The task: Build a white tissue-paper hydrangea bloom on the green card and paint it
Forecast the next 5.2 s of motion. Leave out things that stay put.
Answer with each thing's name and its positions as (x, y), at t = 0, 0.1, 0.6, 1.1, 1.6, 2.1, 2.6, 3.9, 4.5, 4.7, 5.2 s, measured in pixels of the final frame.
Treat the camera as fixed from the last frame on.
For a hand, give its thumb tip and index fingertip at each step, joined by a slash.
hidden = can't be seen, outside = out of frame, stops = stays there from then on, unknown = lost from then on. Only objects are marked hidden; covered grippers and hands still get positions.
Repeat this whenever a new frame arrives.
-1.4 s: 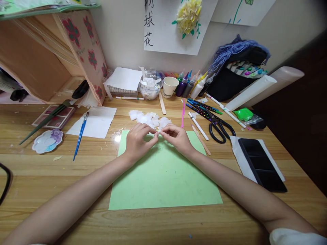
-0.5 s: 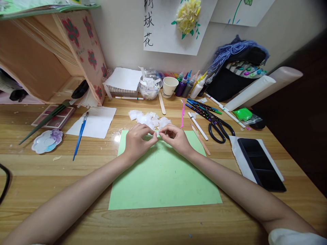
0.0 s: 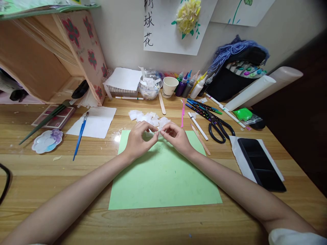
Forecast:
small white tissue piece: (159, 133) (159, 135) (160, 132) (159, 135) (158, 135) (158, 135) (159, 142) (160, 136) stops
left hand: (157, 133)/(157, 134) (157, 133)/(156, 134) (158, 134)/(158, 134) (156, 133)/(156, 135) (156, 133)/(155, 135) (157, 134)/(156, 135) (158, 140)/(157, 140) (159, 138)/(156, 137) (152, 135)/(153, 137) (154, 135)/(154, 138) (156, 136)/(157, 137)

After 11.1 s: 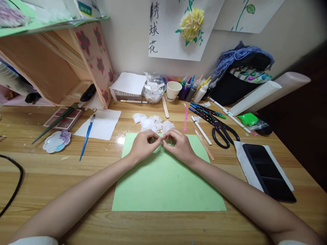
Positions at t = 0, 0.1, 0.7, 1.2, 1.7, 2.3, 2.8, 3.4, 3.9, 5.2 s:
green card with paper hydrangeas: (18, 16) (18, 16) (18, 16) (18, 16) (18, 16) (18, 16) outside hidden (163, 130) hidden
pile of white tissue squares: (153, 123) (153, 123) (153, 123) (153, 123) (153, 123) (153, 123) (153, 123) (153, 123) hidden (129, 111)
left hand: (159, 139)/(160, 142) (159, 139)/(159, 143) (155, 135)/(155, 139) (147, 128)/(148, 134) (149, 132)/(141, 115) (116, 112)/(117, 108) outside unknown
right hand: (164, 141)/(164, 141) (164, 141)/(163, 141) (163, 141)/(162, 142) (165, 139)/(164, 140) (170, 131)/(167, 129) (157, 128)/(150, 128) (67, 105)/(71, 113) (123, 117)/(125, 125) (208, 128)/(195, 137) unknown

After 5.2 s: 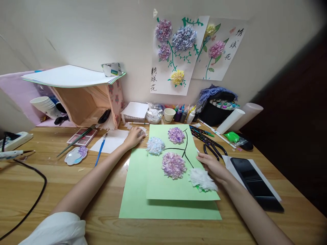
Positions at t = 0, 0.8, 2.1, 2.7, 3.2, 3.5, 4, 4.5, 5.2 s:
thin wooden craft stick: (193, 150) (193, 150) (206, 162) (204, 174) (203, 173) (203, 171) (201, 167) (205, 165) (202, 166)
small white tissue piece: hidden (155, 139) (181, 178) (188, 173) (189, 173) (189, 172) hidden hidden hidden
left hand: (145, 135)/(145, 135) (154, 135)/(153, 136) (179, 179)/(179, 182) (185, 175)/(185, 176) (185, 173)/(185, 174) (185, 182)/(177, 192) (185, 195)/(185, 195) (182, 187)/(185, 189) (181, 185)/(187, 184)

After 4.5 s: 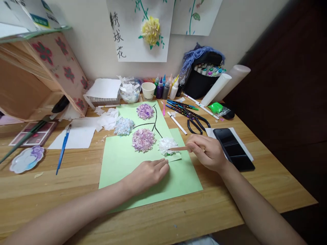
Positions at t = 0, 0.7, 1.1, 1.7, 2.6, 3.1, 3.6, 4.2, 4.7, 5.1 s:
thin wooden craft stick: (183, 148) (180, 148) (182, 145) (181, 141) (180, 139) (184, 136) (194, 143) (191, 143) (192, 145) (190, 144)
small white tissue piece: hidden hidden hidden hidden (114, 116) (117, 118) (173, 152) (177, 145) (177, 148) (175, 146)
left hand: (163, 171)/(166, 172) (162, 168)/(168, 166) (162, 168)/(169, 166) (162, 167)/(168, 166) (115, 122)/(112, 123) (118, 117)/(117, 120) (172, 151)/(171, 153) (176, 145)/(174, 145) (176, 144)/(174, 145) (176, 149)/(170, 152)
right hand: (189, 144)/(192, 153) (188, 143)/(191, 152) (187, 139)/(189, 149) (185, 130)/(187, 142) (194, 125)/(195, 136) (198, 122)/(199, 134) (208, 121)/(208, 136) (197, 133)/(200, 144) (199, 135)/(202, 146) (194, 135)/(197, 145)

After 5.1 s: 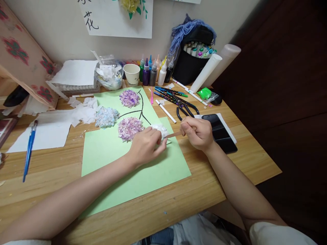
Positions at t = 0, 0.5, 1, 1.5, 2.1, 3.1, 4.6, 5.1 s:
thin wooden craft stick: (178, 133) (177, 131) (185, 125) (167, 122) (166, 125) (177, 137) (177, 137) (179, 133)
small white tissue piece: hidden hidden hidden hidden (94, 110) (157, 148) (163, 137) (163, 137)
left hand: (164, 140)/(159, 143) (161, 150)/(155, 157) (160, 151)/(154, 158) (97, 98)/(95, 106) (95, 109)/(98, 110) (155, 144)/(158, 147) (163, 149)/(153, 159) (162, 155)/(152, 162)
right hand: (182, 124)/(185, 135) (180, 119)/(183, 130) (194, 105)/(193, 121) (184, 110)/(178, 119) (181, 112)/(176, 121) (187, 123)/(183, 135) (182, 130)/(181, 141) (190, 119)/(185, 133)

